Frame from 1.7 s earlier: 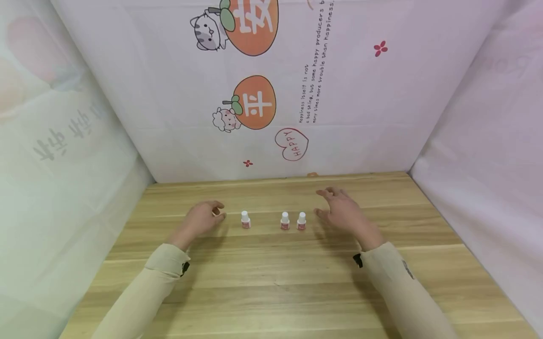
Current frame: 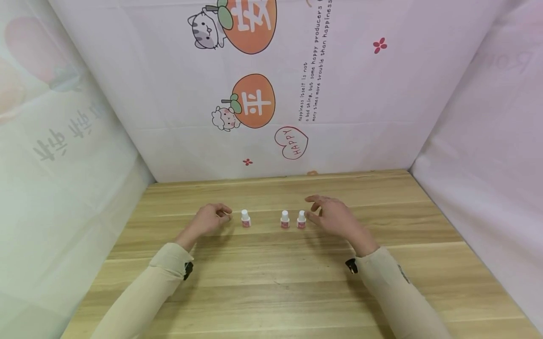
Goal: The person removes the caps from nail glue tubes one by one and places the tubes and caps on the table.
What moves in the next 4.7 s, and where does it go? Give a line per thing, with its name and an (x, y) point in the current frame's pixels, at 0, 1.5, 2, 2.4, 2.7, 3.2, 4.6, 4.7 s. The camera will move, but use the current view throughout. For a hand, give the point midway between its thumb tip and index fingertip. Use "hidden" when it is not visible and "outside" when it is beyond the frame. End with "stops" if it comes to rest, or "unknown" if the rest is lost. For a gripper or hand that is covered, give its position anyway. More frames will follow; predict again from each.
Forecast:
left hand: (236, 215) (239, 222) (241, 223) (243, 224) stops
right hand: (310, 207) (296, 215) (291, 217) (286, 219) (284, 220) (279, 222) (267, 220) (265, 220)

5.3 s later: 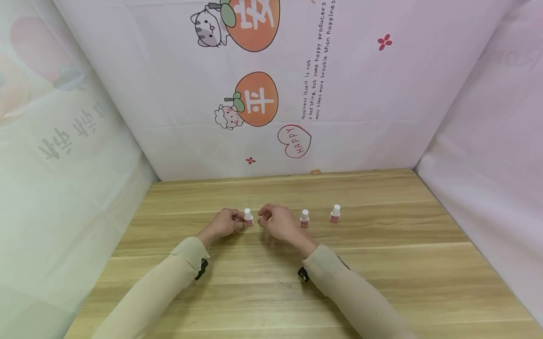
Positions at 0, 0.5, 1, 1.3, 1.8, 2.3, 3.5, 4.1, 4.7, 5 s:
right hand: (263, 218) (261, 216) (258, 215) (255, 213) stops

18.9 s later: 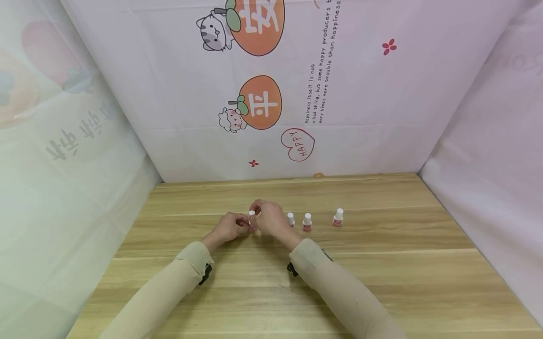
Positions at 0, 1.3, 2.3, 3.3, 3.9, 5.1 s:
small white nail glue bottle with pink label: (252, 224) (253, 225) (247, 225) (240, 219) (237, 215) (235, 214)
small white nail glue cap: (252, 214) (255, 205) (257, 203) (256, 208) (255, 211) (248, 218)
left hand: (255, 227) (255, 228) (250, 227) (243, 222) (240, 219) (233, 218)

